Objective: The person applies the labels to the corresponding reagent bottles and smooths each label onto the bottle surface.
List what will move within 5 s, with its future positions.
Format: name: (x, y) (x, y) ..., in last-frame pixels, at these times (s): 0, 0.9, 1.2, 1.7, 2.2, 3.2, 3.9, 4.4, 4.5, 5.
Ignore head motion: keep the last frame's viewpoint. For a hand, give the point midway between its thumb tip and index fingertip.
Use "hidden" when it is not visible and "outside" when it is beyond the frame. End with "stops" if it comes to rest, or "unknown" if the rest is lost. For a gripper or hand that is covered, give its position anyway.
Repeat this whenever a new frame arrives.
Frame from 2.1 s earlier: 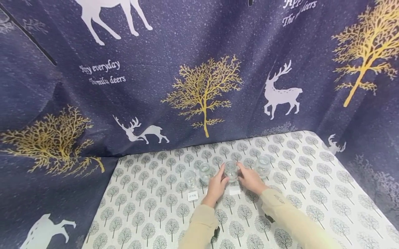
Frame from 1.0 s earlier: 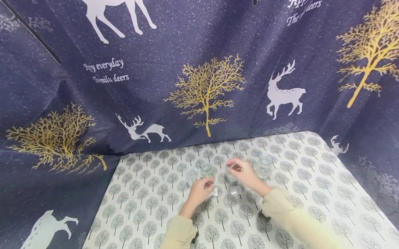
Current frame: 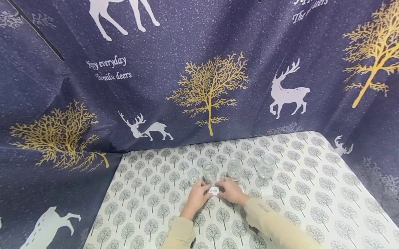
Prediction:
clear printed label sticker: (213, 190) (214, 192) (213, 190) (214, 188) (214, 188) (214, 189) (216, 191) (218, 197) stops
white label backing paper: (213, 190) (214, 192) (213, 190) (214, 188) (214, 188) (214, 189) (216, 191) (218, 197) stops

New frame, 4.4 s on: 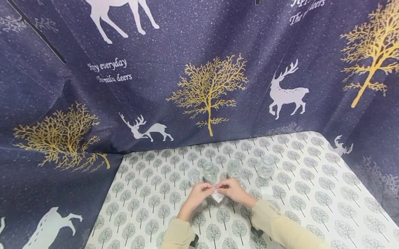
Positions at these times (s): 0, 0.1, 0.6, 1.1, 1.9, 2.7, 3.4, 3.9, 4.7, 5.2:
clear printed label sticker: (218, 196) (218, 196) (218, 197) (218, 196) (220, 195) (226, 190) (227, 193) (225, 195) (213, 184) (212, 182)
left hand: (214, 190) (215, 191) (215, 191) (215, 190) (216, 193) (214, 192) (218, 189) (222, 197) (209, 185) (208, 183)
right hand: (215, 192) (215, 192) (215, 191) (216, 192) (219, 192) (226, 186) (225, 188) (222, 193) (217, 185) (215, 181)

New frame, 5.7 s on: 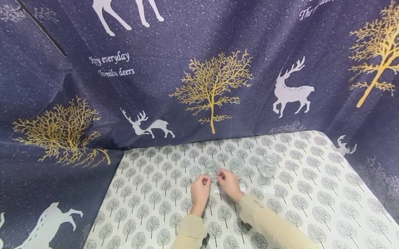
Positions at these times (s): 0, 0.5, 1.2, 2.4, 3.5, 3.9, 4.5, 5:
left hand: (210, 180) (207, 173) (209, 171) (209, 173) (206, 172) (206, 172) (205, 172) (196, 177)
right hand: (217, 178) (216, 173) (215, 170) (213, 173) (213, 173) (214, 172) (215, 170) (212, 166)

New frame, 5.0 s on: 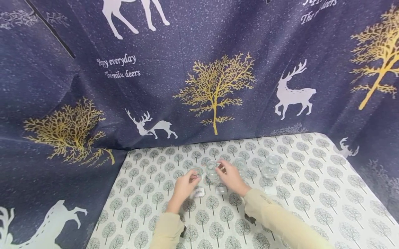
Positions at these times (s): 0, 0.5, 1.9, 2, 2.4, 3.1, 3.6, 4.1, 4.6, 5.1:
left hand: (199, 177) (193, 188) (195, 196) (195, 196) (195, 195) (196, 195) (194, 189) stops
right hand: (215, 166) (198, 183) (200, 194) (200, 194) (200, 194) (201, 195) (200, 194) (200, 195) (198, 190) (196, 191)

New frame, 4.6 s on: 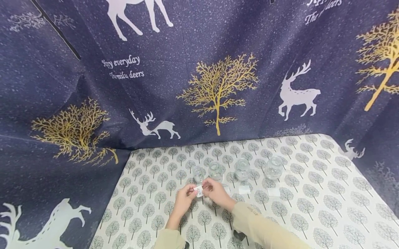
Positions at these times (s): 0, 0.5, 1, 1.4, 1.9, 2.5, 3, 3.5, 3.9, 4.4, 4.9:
clear printed label sticker: (198, 191) (199, 191) (199, 192) (200, 193) (201, 194) (204, 197) (205, 200) (205, 201) (205, 202) (204, 196) (210, 194)
white label backing paper: (198, 191) (199, 191) (200, 192) (200, 193) (201, 193) (204, 197) (205, 200) (206, 201) (205, 201) (203, 197) (203, 193)

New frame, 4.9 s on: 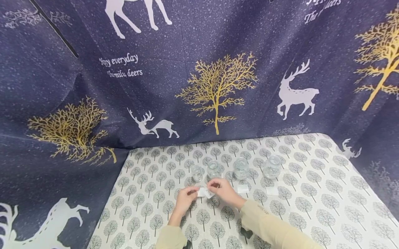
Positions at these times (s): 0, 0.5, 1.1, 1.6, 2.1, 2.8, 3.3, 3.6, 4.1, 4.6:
clear printed label sticker: (209, 193) (208, 194) (209, 195) (205, 192) (198, 185) (197, 180) (197, 180) (197, 179) (196, 179) (194, 181)
left hand: (198, 192) (193, 194) (205, 193) (201, 193) (194, 186) (193, 181) (192, 180) (190, 174) (194, 174) (191, 179)
right hand: (207, 189) (208, 192) (208, 194) (206, 190) (202, 186) (200, 182) (200, 181) (200, 180) (198, 179) (194, 181)

